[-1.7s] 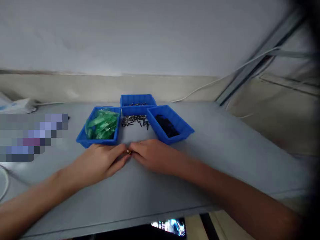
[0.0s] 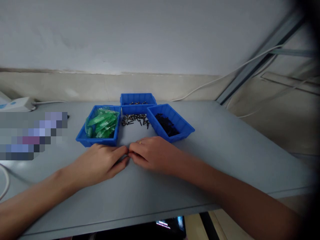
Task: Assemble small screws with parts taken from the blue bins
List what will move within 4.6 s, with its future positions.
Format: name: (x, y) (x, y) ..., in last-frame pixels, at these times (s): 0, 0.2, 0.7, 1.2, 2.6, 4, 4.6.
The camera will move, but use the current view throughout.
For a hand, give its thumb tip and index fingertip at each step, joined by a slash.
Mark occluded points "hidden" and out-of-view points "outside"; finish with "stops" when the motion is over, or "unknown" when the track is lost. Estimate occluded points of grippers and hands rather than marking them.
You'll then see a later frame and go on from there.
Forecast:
black screw with metal nut: (129, 154) (128, 154) (128, 152) (129, 146) hidden hidden hidden
right hand: (132, 156)/(135, 156) (133, 154)/(134, 155) (135, 151)/(137, 153) (133, 149)/(135, 154) (123, 123)/(123, 122) (132, 150)/(132, 149) (134, 150)/(134, 155)

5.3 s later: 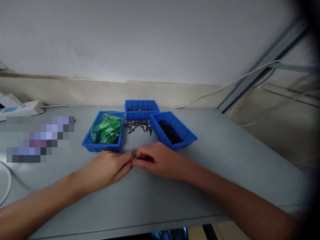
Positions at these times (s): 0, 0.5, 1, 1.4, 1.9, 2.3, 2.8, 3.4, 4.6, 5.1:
left hand: (131, 164)/(127, 167) (133, 161)/(131, 164) (130, 161)/(129, 164) (129, 162)/(126, 168) (130, 161)/(127, 166) (132, 160)/(129, 163) (133, 162)/(131, 166) (131, 164)/(127, 168) (131, 160)/(129, 164) (132, 158)/(130, 159)
right hand: (134, 163)/(139, 165) (138, 161)/(141, 163) (138, 161)/(139, 158) (137, 163)/(135, 159) (137, 161)/(139, 161) (138, 161)/(140, 162) (138, 162)/(141, 163) (135, 164)/(139, 164) (137, 165)/(141, 158) (141, 160)/(147, 160)

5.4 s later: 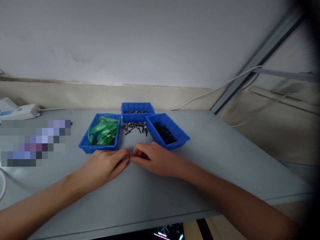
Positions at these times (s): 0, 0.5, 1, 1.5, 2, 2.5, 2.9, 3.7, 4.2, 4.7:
left hand: (128, 160)/(124, 163) (129, 161)/(129, 160) (130, 163)/(130, 162) (130, 161)/(130, 159) (129, 163)/(132, 158) (131, 164)/(126, 165) (130, 163)/(129, 160) (131, 163)/(129, 159) (129, 164)/(124, 166) (129, 164)/(123, 166)
right hand: (133, 160)/(138, 161) (132, 161)/(138, 162) (132, 163)/(138, 163) (136, 157)/(139, 163) (138, 158)/(139, 169) (137, 162)/(137, 163) (136, 159)/(139, 164) (134, 160)/(135, 164) (136, 162)/(139, 166) (135, 162)/(137, 163)

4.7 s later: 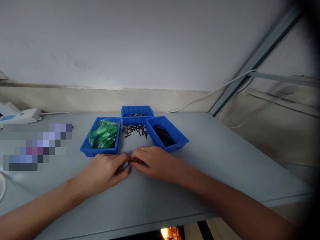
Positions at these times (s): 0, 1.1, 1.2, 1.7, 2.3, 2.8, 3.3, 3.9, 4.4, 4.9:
left hand: (128, 167)/(123, 169) (130, 165)/(131, 161) (130, 166)/(131, 160) (130, 165)/(129, 164) (128, 166)/(125, 169) (128, 162)/(127, 163) (130, 166)/(127, 165) (129, 165)/(129, 164) (129, 166)/(123, 169) (128, 163)/(128, 160)
right hand: (134, 165)/(136, 165) (135, 161)/(136, 166) (135, 161)/(135, 165) (136, 162)/(138, 166) (135, 164)/(137, 165) (134, 158)/(137, 161) (133, 162)/(135, 167) (135, 164)/(137, 165) (135, 161)/(136, 161) (134, 159)/(134, 162)

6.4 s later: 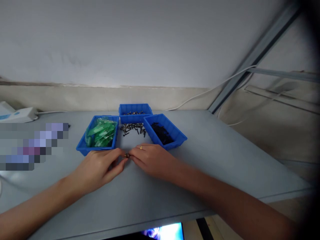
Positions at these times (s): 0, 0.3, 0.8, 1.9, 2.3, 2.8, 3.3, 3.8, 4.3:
black screw with metal nut: (127, 155) (128, 157) (127, 158) (126, 158) (128, 162) (128, 159) (136, 120) hidden hidden
left hand: (124, 162)/(123, 162) (127, 164)/(127, 159) (126, 163)/(122, 165) (125, 163)/(124, 160) (126, 165)/(121, 168) (127, 164)/(124, 163) (124, 167)/(120, 169) stops
right hand: (132, 158)/(133, 161) (131, 160)/(132, 164) (131, 160)/(134, 162) (130, 161)/(132, 166) (131, 164)/(136, 165) (132, 163)/(135, 165) (138, 123)/(142, 127) (132, 111)/(135, 111) (123, 137)/(120, 136)

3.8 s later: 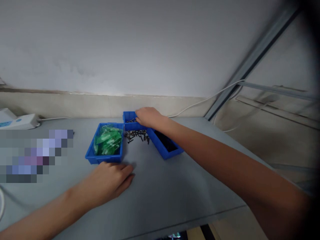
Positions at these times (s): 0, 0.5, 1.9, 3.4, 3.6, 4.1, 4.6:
right hand: (137, 119)/(139, 119) (130, 145)/(127, 144) (142, 168)/(138, 172) (140, 174)/(143, 173) (142, 169)/(144, 169) (143, 171)/(138, 174) (141, 166)/(137, 163)

